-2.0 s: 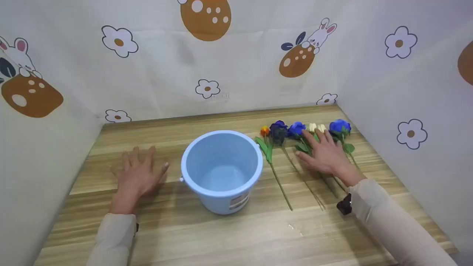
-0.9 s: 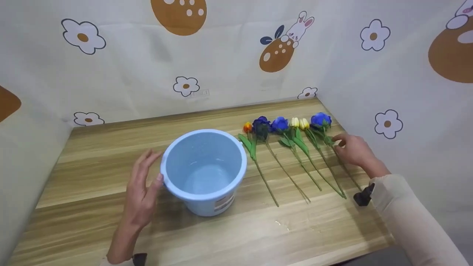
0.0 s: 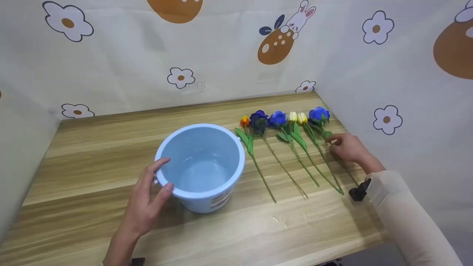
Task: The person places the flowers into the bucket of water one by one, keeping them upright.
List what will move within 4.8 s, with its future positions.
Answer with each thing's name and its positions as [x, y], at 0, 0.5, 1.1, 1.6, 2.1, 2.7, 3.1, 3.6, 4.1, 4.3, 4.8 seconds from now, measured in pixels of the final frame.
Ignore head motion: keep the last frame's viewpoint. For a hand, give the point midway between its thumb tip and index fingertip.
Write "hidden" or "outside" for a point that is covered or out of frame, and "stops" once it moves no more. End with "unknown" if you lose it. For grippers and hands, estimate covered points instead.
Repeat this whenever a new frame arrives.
blue rose: [326, 135] [326, 135] [326, 136] [326, 136] [328, 127] [306, 115] [294, 108] [285, 104] [274, 99] [271, 99] [263, 98]
right hand: [325, 147] [324, 149] [325, 149] [326, 148] [322, 138] [301, 126] [288, 121] [277, 117] [266, 107] [263, 106] [253, 104]

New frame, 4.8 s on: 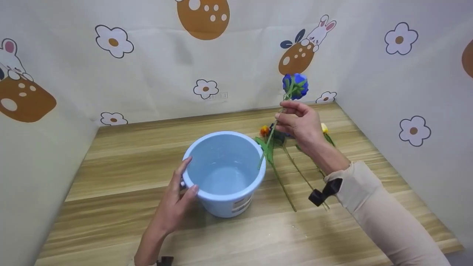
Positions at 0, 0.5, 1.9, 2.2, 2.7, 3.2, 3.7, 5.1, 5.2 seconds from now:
blue rose: [284, 107] [275, 104] [249, 102] [238, 102] [225, 105] [217, 110] [209, 116] [195, 130] [195, 131]
right hand: [274, 112] [262, 117] [235, 126] [225, 129] [215, 135] [208, 140] [202, 146] [198, 159] [198, 160]

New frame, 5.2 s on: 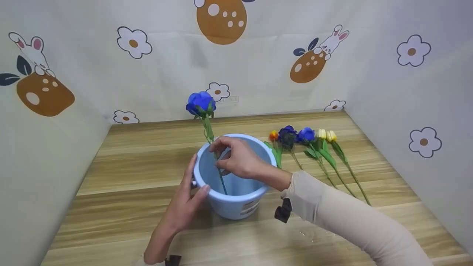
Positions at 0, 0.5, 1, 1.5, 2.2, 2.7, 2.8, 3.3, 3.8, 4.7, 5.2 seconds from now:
blue rose: [208, 132] [207, 134] [205, 137] [203, 139] [201, 140] stops
right hand: [210, 160] [210, 163] [211, 166] [211, 168] [208, 171] [211, 168] [211, 167] [219, 156] [233, 143] [281, 127] [292, 129]

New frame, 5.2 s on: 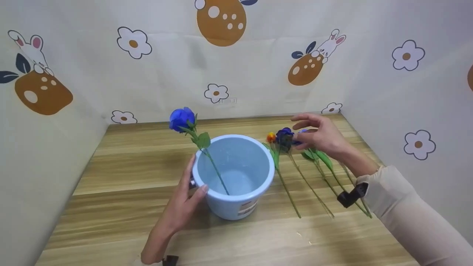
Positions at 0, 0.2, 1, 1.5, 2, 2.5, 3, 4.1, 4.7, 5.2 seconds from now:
right hand: [289, 131] [293, 131] [306, 135] [313, 139] [318, 144] [323, 151] [328, 155] [334, 162] [337, 166] [344, 170]

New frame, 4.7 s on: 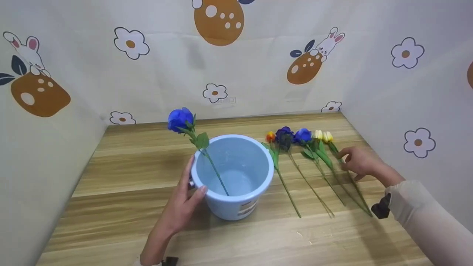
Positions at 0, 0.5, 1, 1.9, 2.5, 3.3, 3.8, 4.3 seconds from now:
yellow tulip: [343, 163] [343, 163] [343, 163] [343, 164] [345, 163] [344, 155] [340, 147] [332, 141]
right hand: [337, 165] [343, 169] [343, 173] [342, 176] [346, 173] [340, 163] [333, 154] [324, 149]

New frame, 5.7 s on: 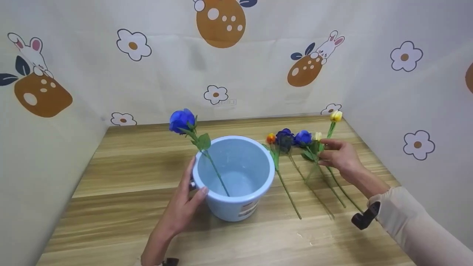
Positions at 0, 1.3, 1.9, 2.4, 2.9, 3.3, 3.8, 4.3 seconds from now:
yellow tulip: [325, 144] [321, 143] [318, 143] [317, 143] [315, 143] [314, 143] [311, 144] [306, 143]
right hand: [317, 150] [311, 149] [309, 147] [308, 147] [308, 146] [307, 146] [304, 146] [300, 146]

